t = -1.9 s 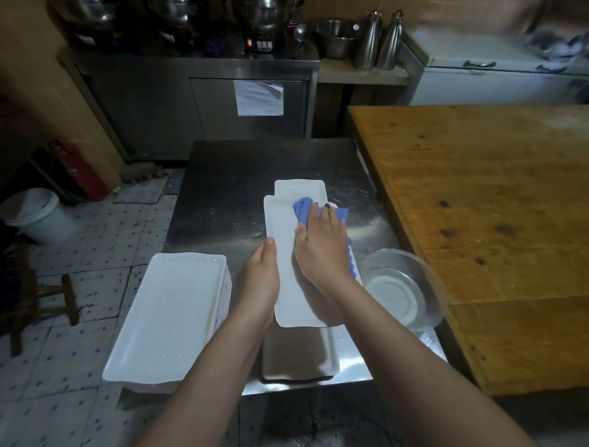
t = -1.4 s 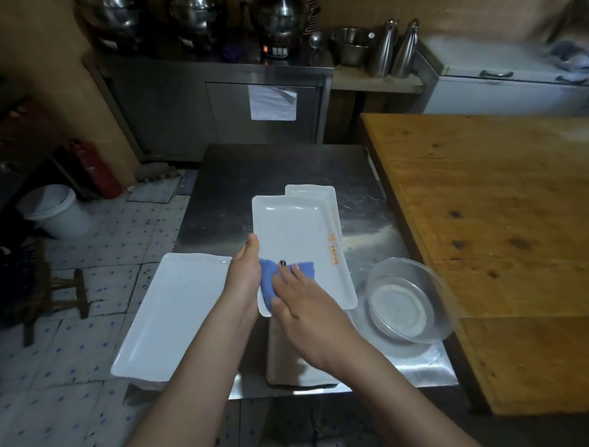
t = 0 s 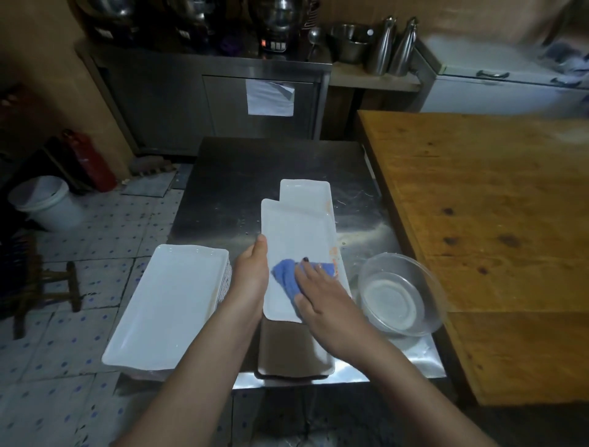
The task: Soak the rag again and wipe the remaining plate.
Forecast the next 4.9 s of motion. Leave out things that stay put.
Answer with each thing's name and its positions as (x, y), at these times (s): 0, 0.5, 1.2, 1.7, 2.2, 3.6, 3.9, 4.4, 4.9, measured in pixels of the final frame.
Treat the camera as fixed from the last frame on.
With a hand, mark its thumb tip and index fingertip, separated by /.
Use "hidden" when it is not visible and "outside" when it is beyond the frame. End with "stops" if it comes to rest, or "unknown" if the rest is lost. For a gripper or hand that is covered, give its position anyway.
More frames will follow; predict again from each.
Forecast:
blue rag: (293, 275) (320, 234) (344, 288) (339, 293) (341, 292) (323, 209) (327, 208) (358, 188) (319, 267)
white rectangular plate: (302, 262) (306, 271) (297, 311) (287, 316) (284, 321) (297, 348) stops
white rectangular plate: (306, 194) (306, 194) (306, 194) (306, 194) (306, 194) (297, 173) (299, 166) (308, 181) (331, 279)
left hand: (256, 232)/(276, 245) (265, 243)/(286, 253) (276, 292)/(286, 305) (266, 300)/(266, 314) (269, 309)/(267, 318) (282, 205)/(282, 207) (278, 193)/(281, 199) (273, 198)/(271, 197) (274, 240)/(273, 242)
right hand: (296, 289)/(291, 260) (323, 245)/(326, 228) (345, 275)/(344, 271) (344, 282)/(343, 273) (345, 281)/(347, 271) (325, 200)/(325, 197) (330, 199)/(330, 195) (361, 176)/(360, 170) (319, 247)/(319, 240)

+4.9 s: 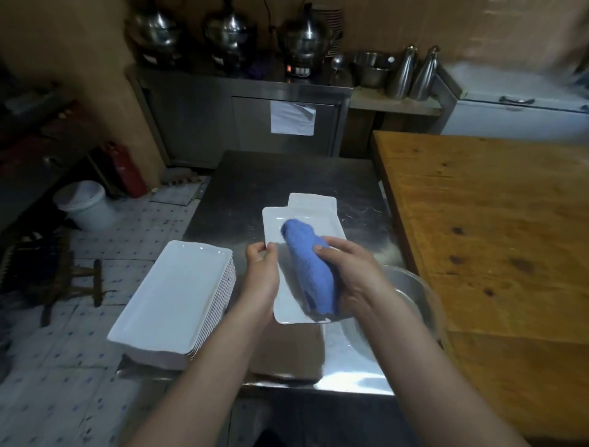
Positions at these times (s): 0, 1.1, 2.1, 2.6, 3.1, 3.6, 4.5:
blue rag: (309, 267) (271, 266) (300, 227) (301, 240) (278, 256) (279, 274) (275, 220)
white rectangular plate: (302, 265) (270, 275) (279, 280) (274, 275) (279, 262) (273, 254) (279, 267)
left hand: (270, 240)/(270, 242) (222, 232)/(243, 247) (244, 243)/(259, 261) (240, 240)/(257, 256) (235, 230)/(251, 242) (234, 220)/(250, 234) (235, 223)/(249, 243)
right hand: (310, 248)/(311, 241) (231, 267)/(237, 230) (297, 237)/(315, 214) (300, 250)/(318, 227) (241, 247)/(250, 222) (280, 285)/(289, 251) (265, 225)/(274, 204)

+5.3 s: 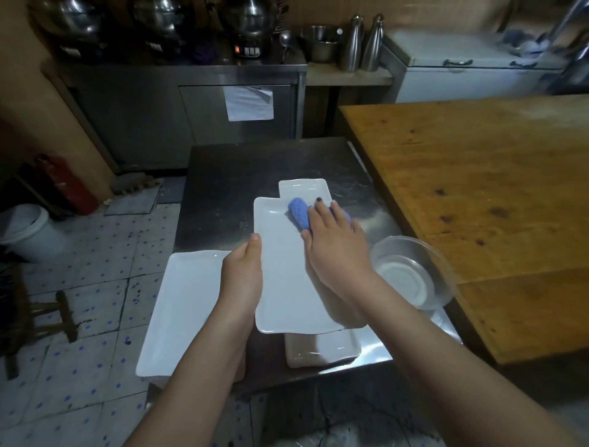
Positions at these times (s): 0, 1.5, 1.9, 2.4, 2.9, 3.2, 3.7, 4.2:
blue rag: (302, 215) (360, 267) (345, 235) (329, 207) (336, 200) (354, 185) (360, 227) (323, 251)
white rectangular plate: (302, 266) (296, 316) (311, 339) stops
white rectangular plate: (304, 189) (304, 189) (304, 189) (306, 201) (306, 189) (316, 185) (369, 232) (367, 268)
left hand: (252, 231)/(272, 246) (286, 296)/(283, 301) (291, 225)/(272, 227) (288, 208)/(284, 206) (281, 188)/(281, 183) (287, 180)/(286, 179) (320, 217)/(316, 210) (298, 236)/(303, 233)
right hand: (307, 226)/(309, 204) (363, 257)/(353, 257) (347, 219)/(342, 218) (331, 191)/(325, 193) (343, 184)/(336, 187) (362, 165)/(354, 168) (363, 208)/(346, 204) (317, 259)/(311, 221)

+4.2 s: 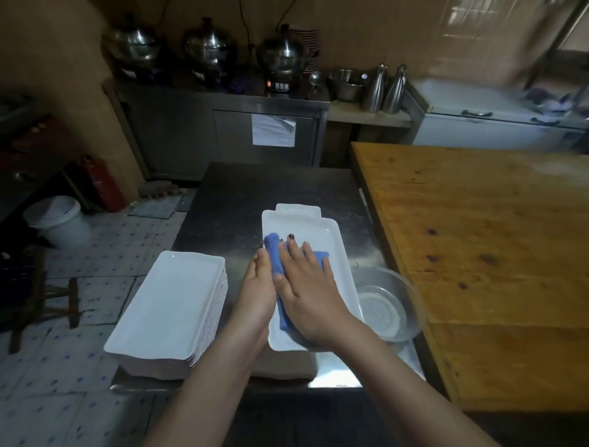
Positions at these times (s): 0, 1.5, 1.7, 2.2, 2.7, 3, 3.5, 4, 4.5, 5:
blue rag: (283, 263) (278, 231) (281, 223) (265, 228) (261, 238) (243, 256) (285, 252) (257, 257) (276, 217) (249, 258)
white rectangular plate: (309, 279) (285, 276) (279, 276) (283, 276) (271, 271) (270, 262) (280, 263) (267, 247) (279, 265) (275, 251)
left hand: (260, 245)/(271, 245) (246, 241)/(262, 238) (243, 245)/(261, 247) (244, 243)/(259, 242) (235, 243)/(250, 241) (233, 234)/(247, 238) (245, 229)/(263, 234) (231, 214)/(246, 223) (244, 229)/(261, 240) (237, 221)/(253, 229)
right hand: (275, 268)/(279, 235) (259, 235)/(264, 212) (283, 234)/(290, 210) (258, 235)/(261, 214) (262, 248)/(274, 227) (238, 276)/(246, 244) (289, 266)/(300, 238) (260, 272)/(269, 243) (276, 228)/(289, 206) (243, 275)/(254, 244)

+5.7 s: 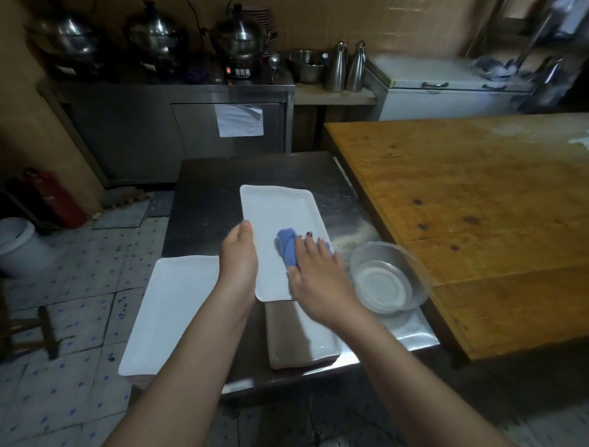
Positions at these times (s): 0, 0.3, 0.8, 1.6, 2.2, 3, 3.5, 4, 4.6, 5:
blue rag: (288, 246) (282, 217) (269, 246) (302, 214) (349, 271) (357, 290) (347, 274) (318, 229) (304, 228) (316, 216)
white rectangular plate: (287, 243) (313, 248) (296, 240) (311, 261) (292, 278) (296, 311) (293, 315) (299, 321) stops
white rectangular plate: (293, 203) (293, 203) (293, 203) (293, 203) (293, 203) (293, 203) (293, 203) (293, 203) (284, 198) (276, 194)
left hand: (245, 218)/(261, 223) (267, 222)/(285, 224) (251, 216)/(267, 222) (266, 231)/(282, 232) (257, 251)/(271, 256) (269, 296)/(275, 305) (266, 284)/(264, 285) (270, 217)/(260, 223) (269, 216)/(266, 220) (255, 209)/(256, 212)
right hand: (292, 262)/(299, 232) (288, 229)/(292, 201) (272, 261)/(270, 228) (304, 224)/(310, 200) (345, 264)/(350, 243) (350, 270)/(354, 270) (340, 256)/(342, 257) (317, 215)/(313, 223) (305, 214)/(303, 218) (317, 204)/(312, 207)

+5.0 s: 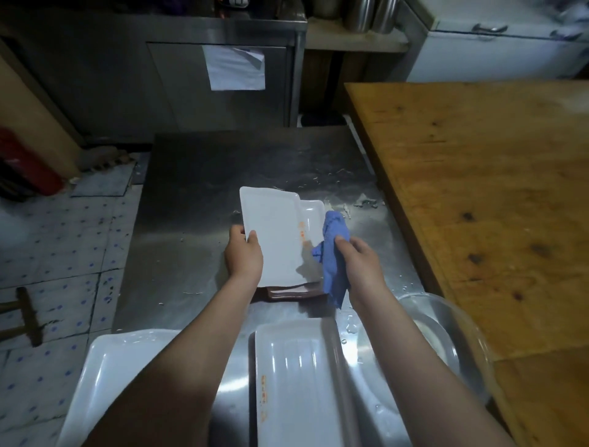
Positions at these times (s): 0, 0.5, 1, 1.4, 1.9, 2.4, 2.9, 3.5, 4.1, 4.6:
blue rag: (334, 257) (386, 282) (485, 332) (501, 345) (415, 349) (252, 343) (269, 308) (272, 291) (276, 302) (283, 281)
white rectangular plate: (277, 238) (306, 268) (471, 318) (502, 335) (395, 375) (301, 419) outside outside (233, 432) (233, 430)
left hand: (248, 231)/(248, 233) (259, 254)/(257, 255) (378, 273)/(376, 270) (407, 281)/(397, 276) (326, 315)/(337, 310) (233, 330)/(255, 317) (197, 332)/(232, 344) (197, 333)/(230, 344) (191, 326)/(223, 332) (191, 329)/(224, 322)
right hand: (336, 238)/(329, 242) (391, 255)/(386, 260) (494, 303)/(479, 308) (507, 313)/(507, 323) (424, 311)/(417, 295) (256, 383)/(248, 321) (266, 338)/(273, 284) (276, 311)/(277, 268) (277, 326)/(287, 276) (282, 303)/(297, 259)

